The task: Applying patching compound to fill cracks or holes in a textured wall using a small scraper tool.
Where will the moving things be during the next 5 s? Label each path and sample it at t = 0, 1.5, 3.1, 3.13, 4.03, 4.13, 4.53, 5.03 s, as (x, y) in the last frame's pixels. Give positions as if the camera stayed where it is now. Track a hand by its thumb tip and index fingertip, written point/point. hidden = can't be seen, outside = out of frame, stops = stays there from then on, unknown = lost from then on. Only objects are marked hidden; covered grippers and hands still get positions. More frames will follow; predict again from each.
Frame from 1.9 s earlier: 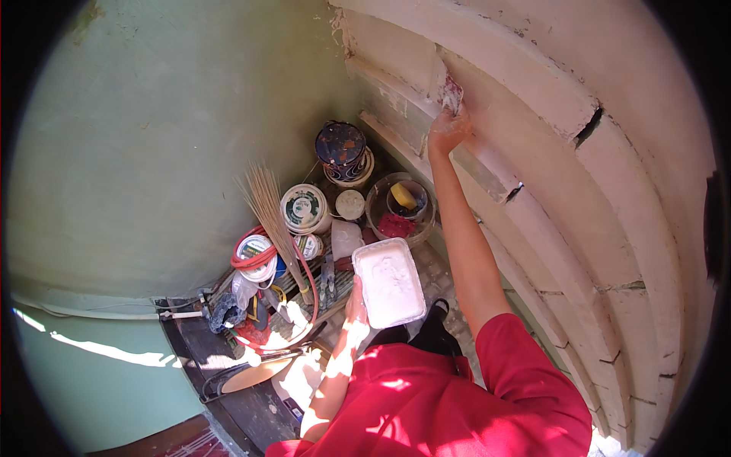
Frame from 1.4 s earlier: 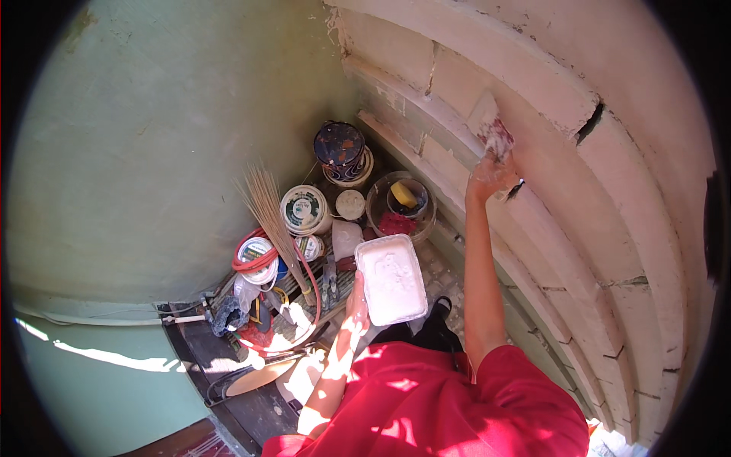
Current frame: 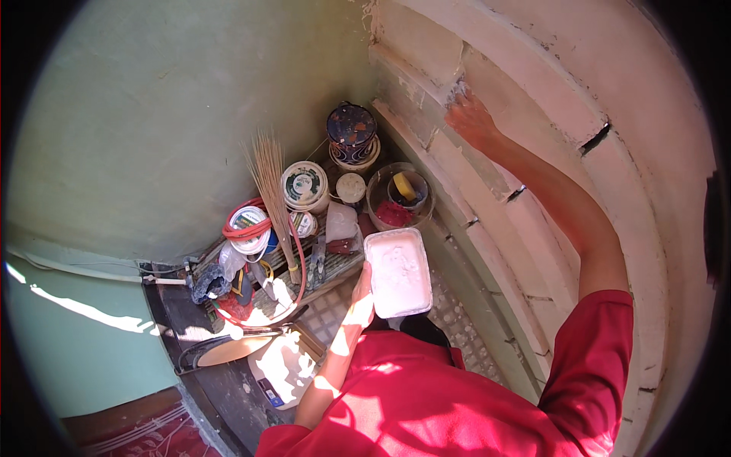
plastic tub of pink patching compound: (399, 272) (404, 275) (420, 279) (422, 279) (418, 274) (413, 275) (409, 270) (414, 275)
red scraper coated in compound: (458, 93) (514, 143) (476, 104) (475, 98) (470, 84) (474, 92) (518, 142) (495, 87)
left hand: (363, 264)/(378, 262) (372, 263)/(385, 264) (391, 267)/(397, 274) (392, 266)/(398, 272) (384, 262)/(400, 261) (381, 263)/(397, 263) (377, 258)/(390, 259) (380, 262)/(395, 264)
right hand: (452, 118)/(456, 121) (507, 172)/(506, 169) (483, 145)/(481, 139) (478, 136)/(476, 131) (466, 116)/(467, 111) (473, 122)/(474, 119) (514, 172)/(513, 160) (493, 118)/(494, 118)

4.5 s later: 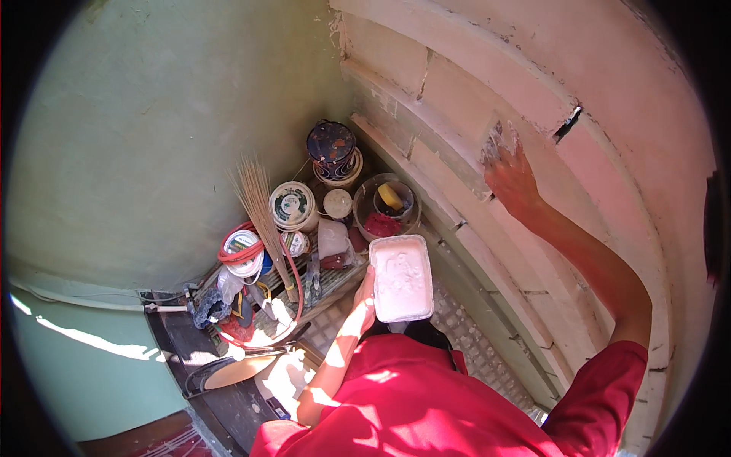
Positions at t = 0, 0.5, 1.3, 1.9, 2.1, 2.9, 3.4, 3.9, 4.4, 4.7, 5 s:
plastic tub of pink patching compound: (401, 278) (405, 282) (403, 283) (410, 281) (410, 282) (414, 278) (414, 277) (413, 277) (410, 273) (414, 269) (418, 271)
red scraper coated in compound: (496, 139) (467, 87) (486, 117) (481, 122) (503, 143) (503, 143) (469, 103) (493, 137) (497, 141) (493, 145) (489, 130)
left hand: (367, 269)/(382, 269) (371, 273)/(386, 273) (370, 273)/(386, 272) (377, 268)/(394, 268) (379, 268)/(395, 269) (381, 267)/(399, 265) (381, 266)/(400, 264) (383, 264)/(398, 264) (380, 262)/(396, 263) (381, 257)/(398, 258) (387, 257)/(403, 258)
right hand: (495, 169)/(493, 158) (469, 118)/(470, 118) (492, 147)/(490, 141) (485, 151)/(479, 132) (505, 170)/(501, 148) (507, 169)/(501, 149) (475, 138)/(468, 125) (494, 163)/(488, 151) (502, 163)/(494, 147) (498, 169)/(490, 153) (494, 155)/(486, 139)

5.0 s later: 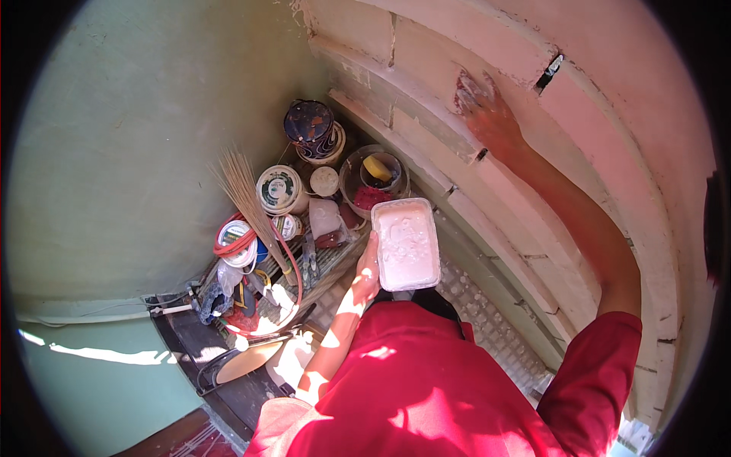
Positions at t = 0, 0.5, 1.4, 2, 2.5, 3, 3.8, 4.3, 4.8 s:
plastic tub of pink patching compound: (407, 243) (406, 240) (407, 238) (408, 228) (410, 217) (413, 219) (430, 212) (440, 213) (428, 204)
red scraper coated in compound: (465, 90) (475, 111) (455, 73) (445, 78) (476, 130) (420, 198) (438, 210) (448, 211) (462, 195)
left hand: (371, 232)/(391, 232) (370, 231)/(389, 231) (371, 229)/(387, 229) (371, 217)/(387, 219) (373, 206)/(391, 207) (374, 211)/(388, 206) (395, 205)/(406, 203) (405, 208)/(417, 204) (391, 193)/(409, 191)
right hand: (474, 116)/(463, 100) (483, 139)/(471, 122) (461, 98)/(453, 85) (453, 108)/(441, 94) (499, 153)/(480, 136) (447, 209)/(434, 184) (449, 218)/(439, 196) (464, 214)/(452, 191) (485, 193)/(470, 178)

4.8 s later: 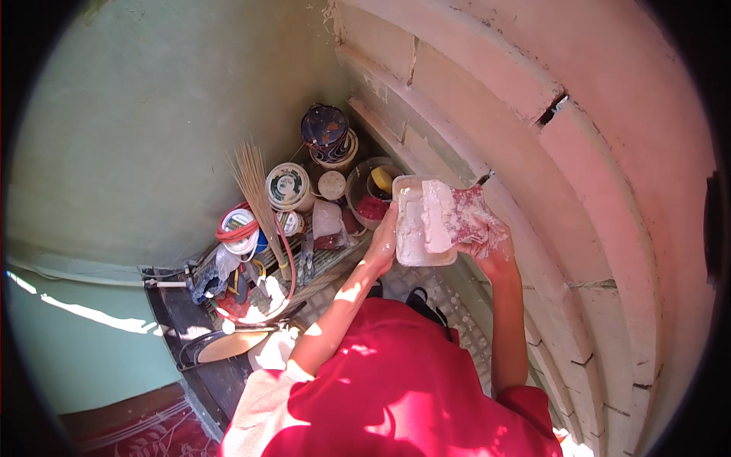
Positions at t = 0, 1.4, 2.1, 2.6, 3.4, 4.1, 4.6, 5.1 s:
plastic tub of pink patching compound: (425, 221) (399, 208) (401, 211) (406, 214) (416, 217) (415, 216) (415, 215) (422, 224)
red scraper coated in compound: (458, 216) outside (550, 7) (561, 27) (516, 2) (540, 13) (578, 45) (562, 22)
left hand: (391, 204)/(410, 206) (366, 189)/(386, 194) (368, 192)/(389, 197) (374, 195)/(394, 201) (381, 199)/(399, 204) (381, 198)/(398, 202) (382, 197)/(398, 202) (390, 204)/(404, 209)
right hand: (480, 217)/(468, 201) (527, 1)/outside (559, 34)/(538, 8) (569, 57)/(551, 33) (533, 25)/(519, 9) (556, 38)/(544, 26) (579, 66)/(570, 52) (576, 44)/(568, 33)

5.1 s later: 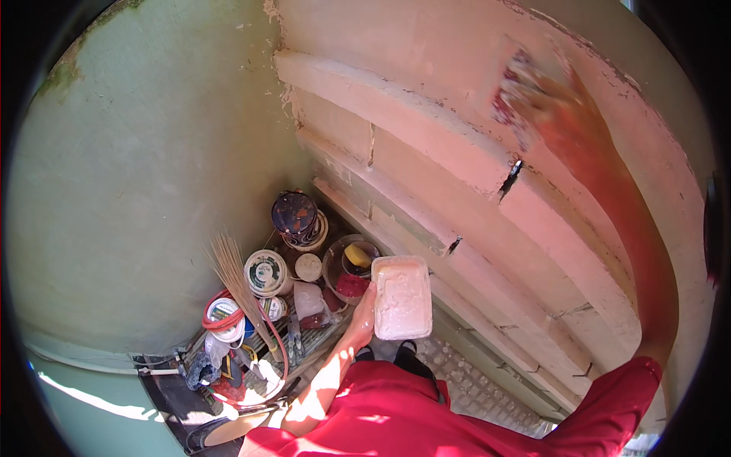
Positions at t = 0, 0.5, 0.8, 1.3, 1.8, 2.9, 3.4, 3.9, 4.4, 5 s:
plastic tub of pink patching compound: (402, 297) (399, 301) (395, 303) (397, 306) (395, 308) (386, 303) stops
red scraper coated in compound: (513, 90) (459, 55) (531, 112) (491, 82) (420, 58) (532, 108) (495, 79) (425, 45) (490, 90) (533, 120)
left hand: (369, 285)/(383, 285) (366, 290)/(381, 291) (364, 292)/(380, 293) (364, 295)/(380, 296) (361, 298)/(377, 297) (351, 293)/(368, 292) stops
right hand: (528, 110)/(519, 100) (472, 81)/(455, 75) (537, 133)/(530, 133) (503, 107)/(498, 103) (452, 87)/(450, 75) (537, 154)/(532, 133) (495, 113)/(502, 116) (428, 76)/(438, 74) (492, 136)/(492, 119) (524, 161)/(526, 151)

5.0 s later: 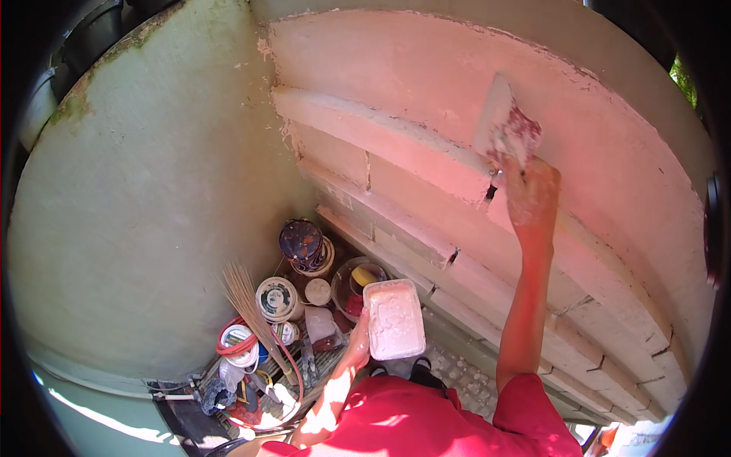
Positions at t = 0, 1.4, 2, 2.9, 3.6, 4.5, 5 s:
red scraper coated in compound: (509, 129) (513, 129) (500, 121) (433, 73) (428, 71) (484, 96) (412, 89)
right hand: (505, 169)/(507, 159) (501, 163)/(505, 160) (490, 148)/(499, 157) (432, 102)/(447, 108) (430, 90)/(445, 100) (487, 127)/(497, 133) (418, 110)/(428, 116)

